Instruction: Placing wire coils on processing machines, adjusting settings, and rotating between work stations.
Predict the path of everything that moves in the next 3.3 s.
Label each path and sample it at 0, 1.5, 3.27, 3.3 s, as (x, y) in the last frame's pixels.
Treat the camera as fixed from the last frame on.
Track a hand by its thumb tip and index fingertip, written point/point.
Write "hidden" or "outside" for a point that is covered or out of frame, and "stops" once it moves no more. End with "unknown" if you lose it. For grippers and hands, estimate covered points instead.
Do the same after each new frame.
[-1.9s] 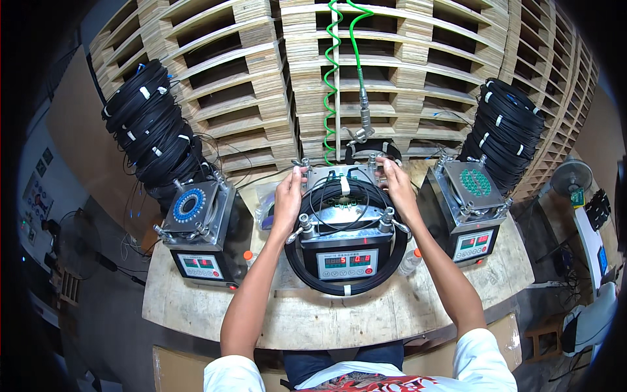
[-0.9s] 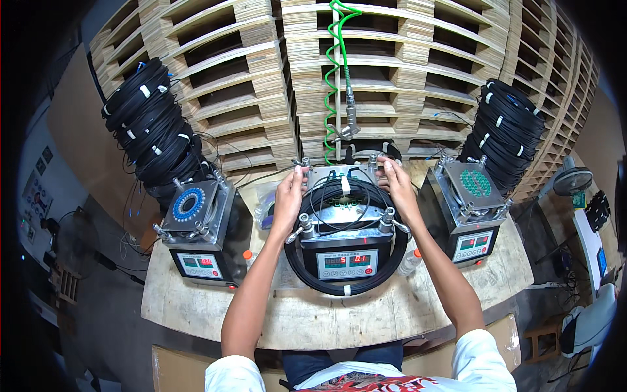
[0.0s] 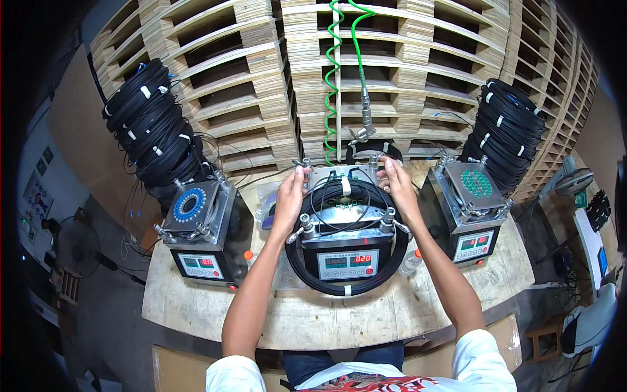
left hand: (298, 168)/(311, 172) (295, 169)/(297, 170) (303, 155)/(285, 159) (304, 155)/(285, 158)
right hand: (388, 162)/(378, 161) (394, 161)/(381, 164) (378, 148)/(377, 160) (379, 148)/(377, 160)

